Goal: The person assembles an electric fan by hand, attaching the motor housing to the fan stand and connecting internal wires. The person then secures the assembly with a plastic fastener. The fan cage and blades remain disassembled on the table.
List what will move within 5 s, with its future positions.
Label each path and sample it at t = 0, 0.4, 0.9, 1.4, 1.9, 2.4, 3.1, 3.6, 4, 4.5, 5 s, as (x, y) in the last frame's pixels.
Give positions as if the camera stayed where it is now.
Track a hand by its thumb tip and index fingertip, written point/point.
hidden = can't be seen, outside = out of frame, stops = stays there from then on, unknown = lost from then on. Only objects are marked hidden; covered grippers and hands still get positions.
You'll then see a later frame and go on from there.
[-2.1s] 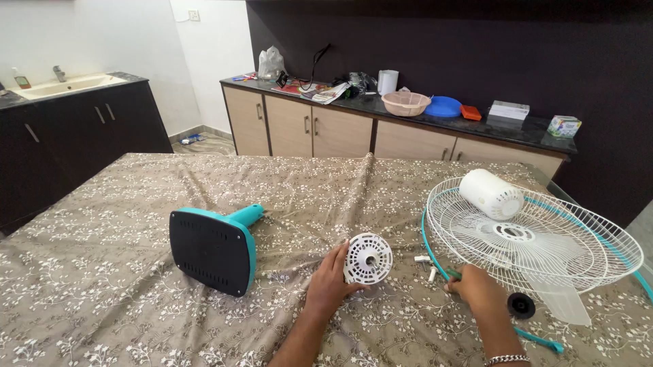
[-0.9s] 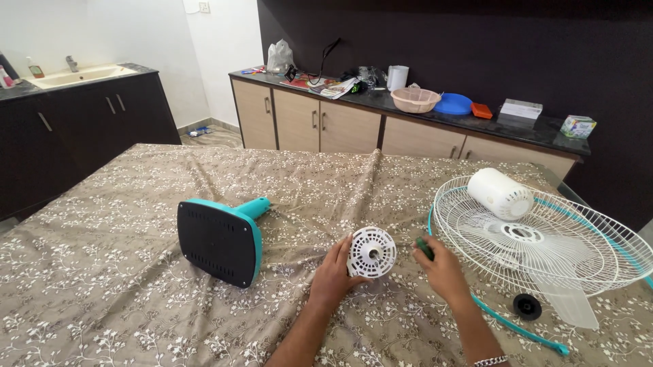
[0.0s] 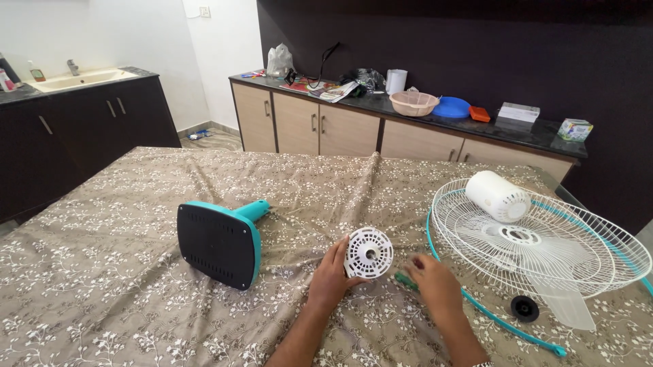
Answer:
green-handled screwdriver: (407, 281) (407, 281) (407, 281) (407, 281) (407, 281) (407, 281) (407, 281) (407, 281) (407, 281) (413, 241) (375, 266)
right hand: (405, 268)/(410, 263) (379, 258)/(376, 250) (357, 263)/(356, 258) (359, 267)/(360, 261) (363, 270)/(365, 266) (363, 268)/(364, 265) (363, 268)/(364, 261) (360, 262)/(360, 248) (402, 254)/(410, 256) (408, 248)/(407, 241) (362, 270)/(368, 260)

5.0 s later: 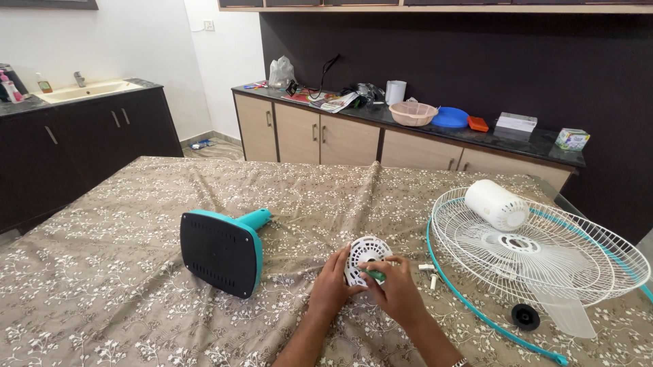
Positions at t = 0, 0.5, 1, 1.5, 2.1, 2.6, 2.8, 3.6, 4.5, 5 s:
green-handled screwdriver: (375, 274) (378, 260) (376, 263) (370, 270) hidden hidden hidden hidden hidden hidden
right hand: (363, 279)/(368, 269) (366, 266)/(372, 260) (364, 270)/(370, 263) (368, 282)/(368, 264) (359, 286)/(352, 272) (359, 282)/(354, 272) (367, 282)/(360, 269) (359, 285)/(355, 273) stops

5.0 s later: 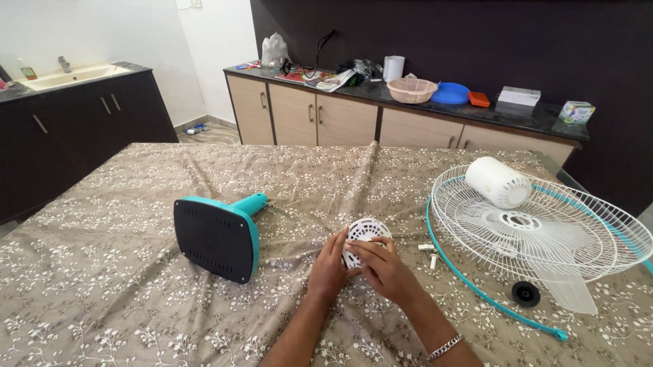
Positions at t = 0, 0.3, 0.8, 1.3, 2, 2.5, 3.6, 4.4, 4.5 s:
fan motor with white perforated plate: (367, 244) (367, 244) (366, 243) (367, 244) (367, 244) (375, 251) (367, 258) (370, 253) (370, 252)
green-handled screwdriver: hidden hidden hidden hidden (369, 256) (426, 238) (411, 257) hidden hidden
left hand: (361, 272)/(346, 228) (363, 270)/(345, 228) (363, 272)/(346, 226) (363, 273)/(344, 227) (364, 273)/(344, 227) (366, 278)/(360, 237) outside/(267, 312) outside/(283, 316) outside/(288, 308)
right hand: (360, 264)/(351, 251) (357, 268)/(352, 255) (365, 265)/(357, 252) (364, 265)/(357, 251) (361, 262)/(368, 252) (419, 238)/(415, 220) (399, 254)/(402, 253) (383, 239)/(391, 232) (375, 241)/(388, 227)

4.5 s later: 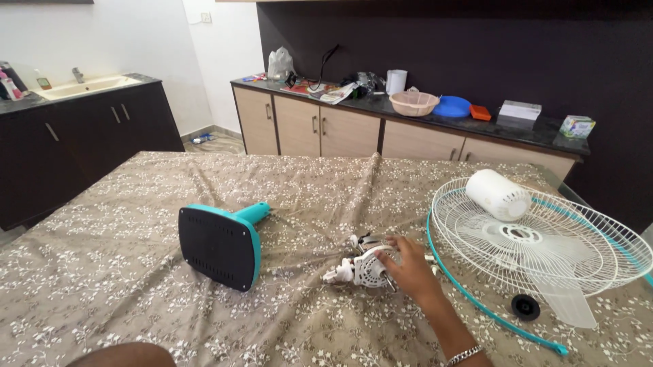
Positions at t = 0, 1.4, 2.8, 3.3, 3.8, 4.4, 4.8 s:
left hand: outside/(286, 310) (337, 268)/(329, 242) (338, 262)/(336, 250) (335, 262)/(334, 250) (356, 279)/(348, 261) (346, 267)/(344, 253) (345, 248)/(331, 249)
right hand: (376, 253)/(389, 239) (367, 282)/(382, 244) (368, 279)/(386, 252) (395, 257)/(391, 245) (395, 265)/(396, 260) (377, 278)/(382, 274) (391, 267)/(399, 252)

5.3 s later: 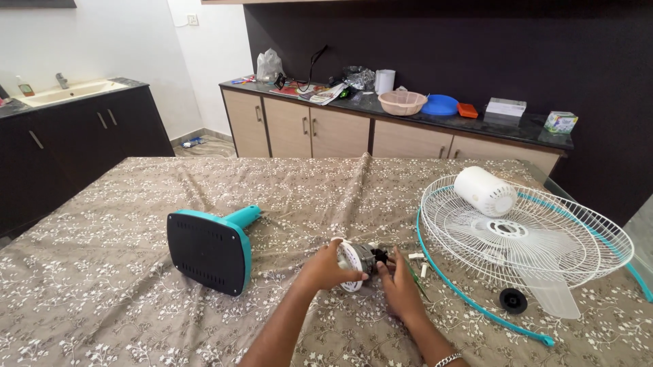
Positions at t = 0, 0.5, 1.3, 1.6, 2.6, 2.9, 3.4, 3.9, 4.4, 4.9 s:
left hand: (366, 282)/(336, 239) (339, 291)/(351, 241) (346, 266)/(314, 269) (347, 262)/(338, 268) (355, 249)/(349, 237) (356, 238)/(352, 236) (363, 235)/(355, 235) (359, 238)/(353, 236) (356, 236)/(341, 232) (353, 238)/(346, 239)
right hand: (380, 263)/(396, 247) (387, 263)/(390, 255) (364, 288)/(387, 263) (362, 294)/(387, 272) (392, 253)/(405, 236) (419, 216)/(430, 213) (478, 212)/(512, 186) (471, 208)/(502, 176) (470, 204)/(501, 178) (459, 200)/(482, 180)

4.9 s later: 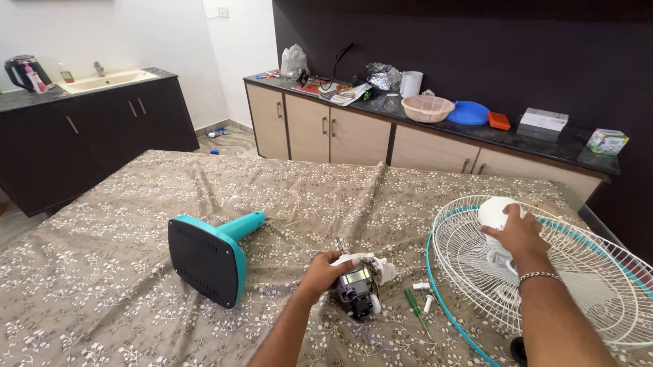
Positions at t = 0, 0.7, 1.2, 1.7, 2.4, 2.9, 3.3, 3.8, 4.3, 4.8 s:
fan motor with white perforated plate: (356, 282) (352, 276) (351, 283) (350, 282) (361, 277) (377, 271) (371, 274) (371, 271) (351, 278) (350, 275)
small white plastic pin: (428, 303) (428, 303) (428, 303) (431, 311) (391, 289) (391, 286) (391, 285) (409, 277) (392, 285) (378, 292)
left hand: (355, 263)/(348, 261) (341, 256)/(340, 257) (340, 262)/(331, 266) (338, 266)/(323, 265) (371, 279)/(339, 257) (376, 285)/(364, 252) (354, 270)/(351, 254) (341, 267)/(344, 282) (348, 278)/(351, 282) (348, 273)/(347, 277)
right hand: (478, 230)/(507, 211) (488, 222)/(506, 206) (429, 303)/(422, 298) (432, 313)/(426, 314) (359, 311)/(389, 277) (356, 293)/(390, 273) (353, 295)/(387, 271) (380, 268)/(398, 262) (369, 268)/(378, 273) (383, 288)/(378, 293)

